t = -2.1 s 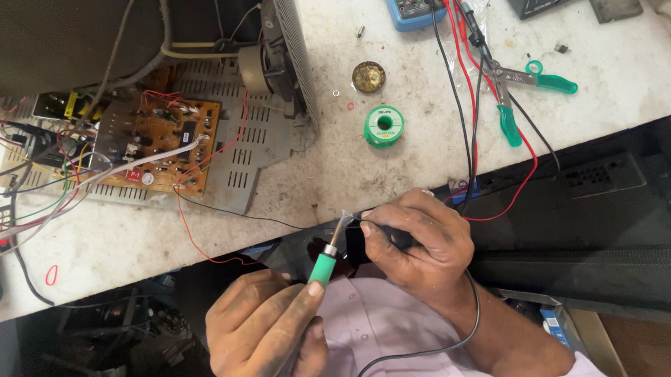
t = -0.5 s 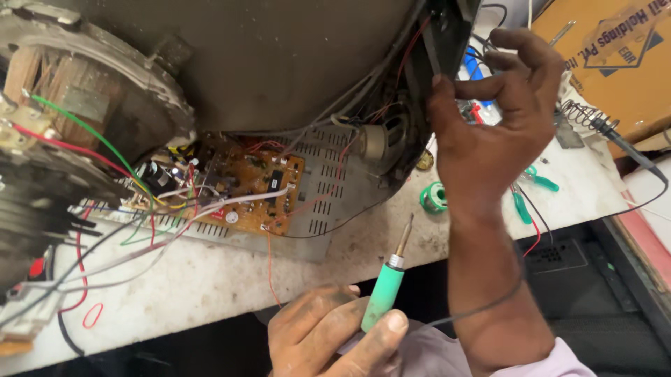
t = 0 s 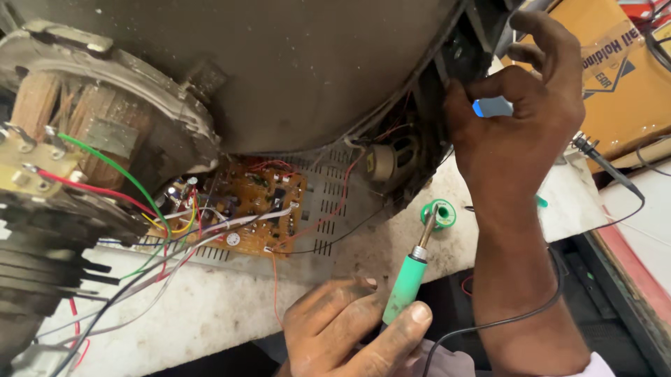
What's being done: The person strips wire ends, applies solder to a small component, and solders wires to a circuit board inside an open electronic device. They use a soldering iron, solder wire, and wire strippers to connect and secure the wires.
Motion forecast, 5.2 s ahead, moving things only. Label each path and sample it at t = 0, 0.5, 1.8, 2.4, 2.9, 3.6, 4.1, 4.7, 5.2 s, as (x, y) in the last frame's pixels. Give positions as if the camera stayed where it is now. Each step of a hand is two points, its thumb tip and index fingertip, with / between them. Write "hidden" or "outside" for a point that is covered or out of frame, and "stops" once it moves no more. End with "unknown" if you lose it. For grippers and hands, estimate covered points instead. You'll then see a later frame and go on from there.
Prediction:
green-grip soldering iron: (405, 290) (394, 267) (577, 257) (638, 106) (570, 98) (558, 119) stops
green solder wire spool: (438, 216) (438, 216) (438, 216) (438, 216) (438, 216) (438, 216) (438, 216) (471, 200) (473, 196)
thin black wire: (367, 221) (371, 251) (375, 301) (468, 258) stops
left hand: (432, 329)/(425, 301) (416, 302)/(418, 276) (578, 305)/(606, 278) (660, 138)/(651, 125) (580, 127)/(572, 118) (549, 304)/(561, 273) outside (417, 338)/(415, 313) (369, 316)/(365, 318)
right hand: (460, 91)/(472, 100) (466, 130)/(485, 127) (471, 290)/(470, 266) (618, 289)/(583, 258) (616, 286)/(590, 277) (577, 306)/(555, 292) (507, 303)/(516, 278) (477, 214)/(486, 189) (471, 248)/(477, 232)

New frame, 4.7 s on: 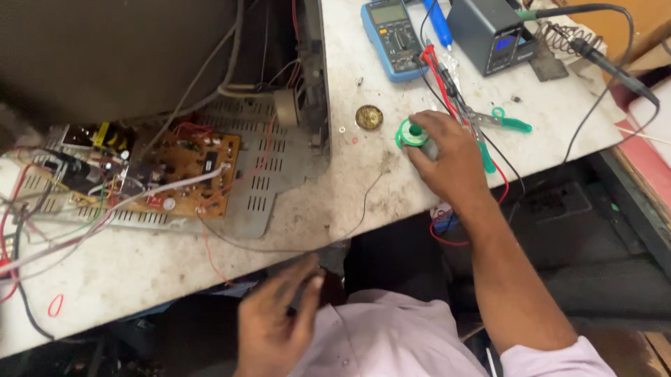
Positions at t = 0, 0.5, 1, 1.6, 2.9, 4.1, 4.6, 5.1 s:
green-grip soldering iron: (532, 15) (532, 15) (532, 15) (532, 15) (532, 15) (532, 15) (532, 15) outside
thin black wire: (302, 250) (302, 250) (283, 243) (299, 232) (290, 274) (292, 231) (305, 217) (319, 202)
thin orange-red wire: (212, 262) (215, 254) (218, 246) (228, 230) (288, 208) (243, 223) hidden hidden
left hand: (315, 283)/(310, 258) (260, 264)/(253, 266) (216, 259)/(204, 251) (230, 261)/(225, 236) (240, 260)/(233, 240) (300, 267)/(316, 238) (464, 182)/(454, 160) (582, 8)/(575, 11)
right hand: (408, 149)/(413, 118) (388, 187)/(388, 168) (285, 269)/(278, 253) (215, 229)/(219, 213) (378, 217)/(373, 218) (436, 174)/(423, 169) (379, 184)/(379, 167) (387, 181)/(386, 170)

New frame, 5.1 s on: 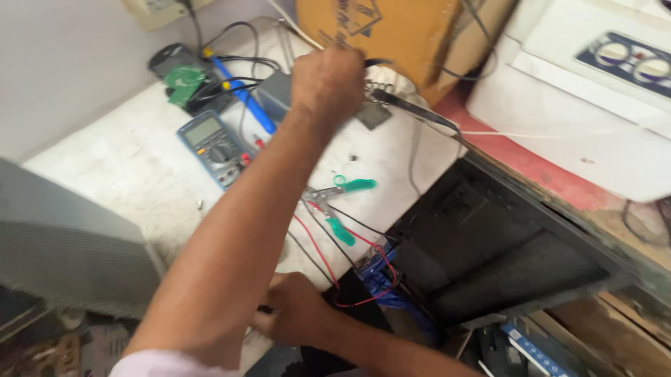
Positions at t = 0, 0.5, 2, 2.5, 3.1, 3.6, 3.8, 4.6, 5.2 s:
green-grip soldering iron: (344, 63) outside outside outside outside outside outside outside outside
thin black wire: outside outside (32, 342) outside hidden hidden hidden outside outside
left hand: (354, 70)/(353, 72) outside outside outside outside outside outside outside outside
right hand: (243, 316)/(238, 303) (161, 299)/(157, 291) (26, 295)/outside outside outside outside outside outside outside

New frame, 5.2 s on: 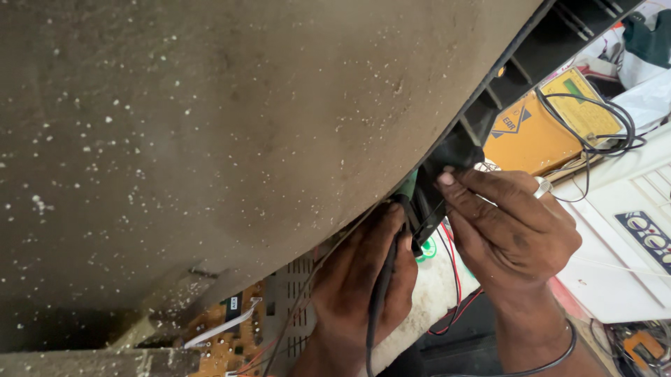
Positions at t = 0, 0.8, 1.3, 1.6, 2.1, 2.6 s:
green-grip soldering iron: (405, 191) (406, 190) (406, 190) (412, 189) (425, 196) (422, 203)
left hand: (406, 237)/(395, 209) (407, 237)/(395, 209) (402, 240)/(396, 209) (406, 241)/(400, 210) (407, 253)/(407, 222) (404, 259)/(405, 230)
right hand: (443, 184)/(450, 177) (445, 190)/(451, 177) (445, 185)/(450, 176) (451, 188)/(454, 194) (451, 189)/(458, 199) (448, 184)/(455, 200)

